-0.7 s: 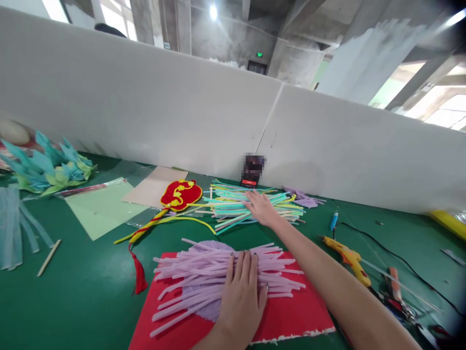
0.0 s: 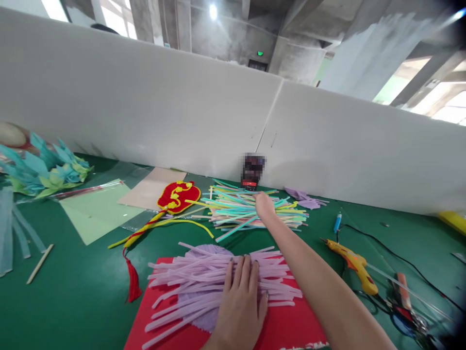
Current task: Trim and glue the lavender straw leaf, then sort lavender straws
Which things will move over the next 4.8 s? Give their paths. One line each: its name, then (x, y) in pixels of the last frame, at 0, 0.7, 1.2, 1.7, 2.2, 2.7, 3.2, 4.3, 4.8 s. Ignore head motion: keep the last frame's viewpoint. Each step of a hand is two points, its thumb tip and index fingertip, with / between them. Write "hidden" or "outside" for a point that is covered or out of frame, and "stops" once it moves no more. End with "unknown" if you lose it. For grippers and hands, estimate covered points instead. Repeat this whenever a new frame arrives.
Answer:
small bunch of lavender straws: hidden hidden (241, 182) (242, 183) (245, 191) (249, 189) (270, 163) (250, 256) hidden
left hand: (267, 290)/(260, 263) (266, 290)/(260, 263) (265, 289)/(261, 264) (265, 289)/(260, 264) (266, 290)/(260, 264) (264, 290)/(260, 265) (265, 289)/(259, 264) (274, 307)/(278, 277) (263, 289)/(256, 261)
right hand: (257, 198)/(254, 199) (257, 197)/(255, 198) (259, 194)/(255, 195) (259, 199)/(258, 200) (260, 200)/(258, 196) (266, 193)/(259, 193) (277, 187)/(275, 198) (260, 280)/(257, 283) (252, 200)/(253, 188)

